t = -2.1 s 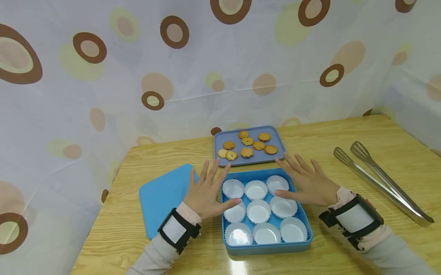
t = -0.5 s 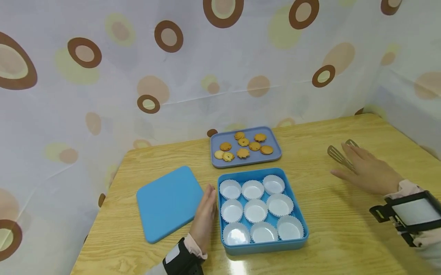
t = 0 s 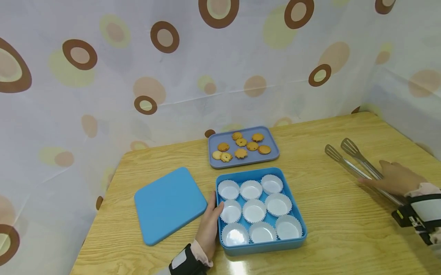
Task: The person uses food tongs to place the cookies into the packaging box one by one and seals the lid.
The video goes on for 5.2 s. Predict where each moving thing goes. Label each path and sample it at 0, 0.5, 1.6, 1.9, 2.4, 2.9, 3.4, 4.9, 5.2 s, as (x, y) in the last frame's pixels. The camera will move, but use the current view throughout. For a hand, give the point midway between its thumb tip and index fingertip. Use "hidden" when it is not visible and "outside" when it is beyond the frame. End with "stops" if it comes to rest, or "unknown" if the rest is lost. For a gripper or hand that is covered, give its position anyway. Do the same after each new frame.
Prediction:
metal food tongs: (369, 176) hidden (266, 153) (263, 153) (261, 154) (259, 153) (247, 169) (248, 179) (248, 173)
golden flower-shaped cookie: (240, 154) (240, 154) (240, 154) (240, 154) (242, 152) (240, 149) (229, 172) (230, 189) (230, 191)

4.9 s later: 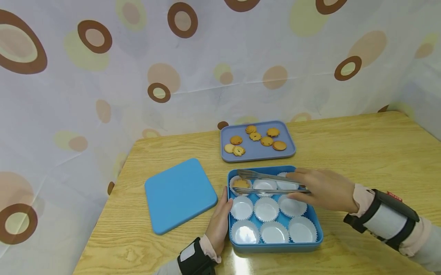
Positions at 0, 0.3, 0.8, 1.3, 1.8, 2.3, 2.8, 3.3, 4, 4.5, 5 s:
metal food tongs: (274, 184) (278, 178) (283, 158) (290, 140) (295, 133) (296, 134) (296, 134) (295, 134) (298, 136) (302, 148) (304, 169)
brown scalloped cookie: (273, 132) (273, 132) (273, 132) (273, 132) (273, 132) (273, 132) (273, 133) (273, 132) (274, 132) (271, 142) (267, 162)
right hand: (289, 186) (294, 182) (297, 164) (303, 149) (307, 142) (308, 142) (308, 141) (307, 142) (312, 145) (318, 158) (321, 173)

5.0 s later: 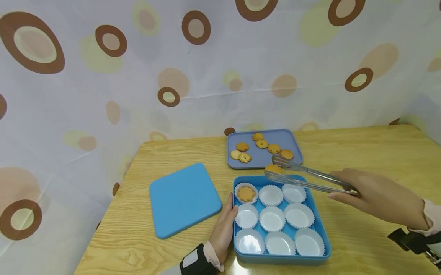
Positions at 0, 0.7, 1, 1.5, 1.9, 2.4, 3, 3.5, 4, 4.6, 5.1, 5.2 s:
metal food tongs: (311, 179) (312, 197) (311, 198) (309, 198) (313, 191) (321, 162) (315, 157) (313, 158) (318, 158) (336, 165) (342, 186) (341, 188)
brown scalloped cookie: (274, 170) (273, 191) (272, 193) (273, 197) stops
smooth round brown cookie: (287, 154) (287, 154) (287, 154) (287, 154) (287, 154) (287, 154) (287, 154) (287, 153) (291, 152) (298, 157) (295, 179) (295, 181)
right hand: (329, 184) (328, 200) (326, 200) (324, 200) (331, 194) (339, 168) (331, 162) (327, 165) (332, 166) (353, 170) (361, 188) (360, 191)

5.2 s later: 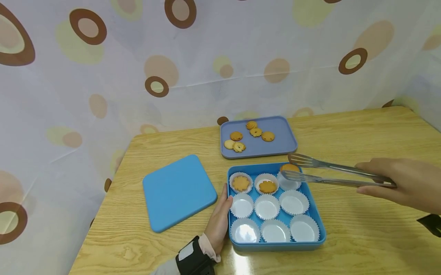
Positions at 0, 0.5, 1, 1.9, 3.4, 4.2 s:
metal food tongs: (335, 174) (332, 178) (330, 179) (327, 179) (291, 137) (289, 139)
smooth round brown cookie: (289, 170) (290, 175) (289, 177) (289, 183) stops
right hand: (354, 177) (350, 183) (347, 182) (344, 181) (305, 146) (303, 148)

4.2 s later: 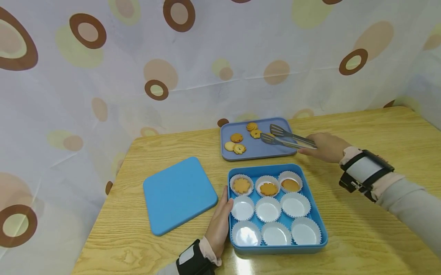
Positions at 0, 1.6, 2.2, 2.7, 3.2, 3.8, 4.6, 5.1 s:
metal food tongs: (289, 141) (294, 157) (287, 195) (283, 206) (281, 206) (282, 205) (281, 180) (272, 161)
chocolate chip cookie: (269, 137) (259, 152) (247, 193) (244, 206) (243, 207) stops
right hand: (304, 149) (311, 164) (305, 197) (299, 206) (295, 205) (295, 205) (298, 184) (288, 164)

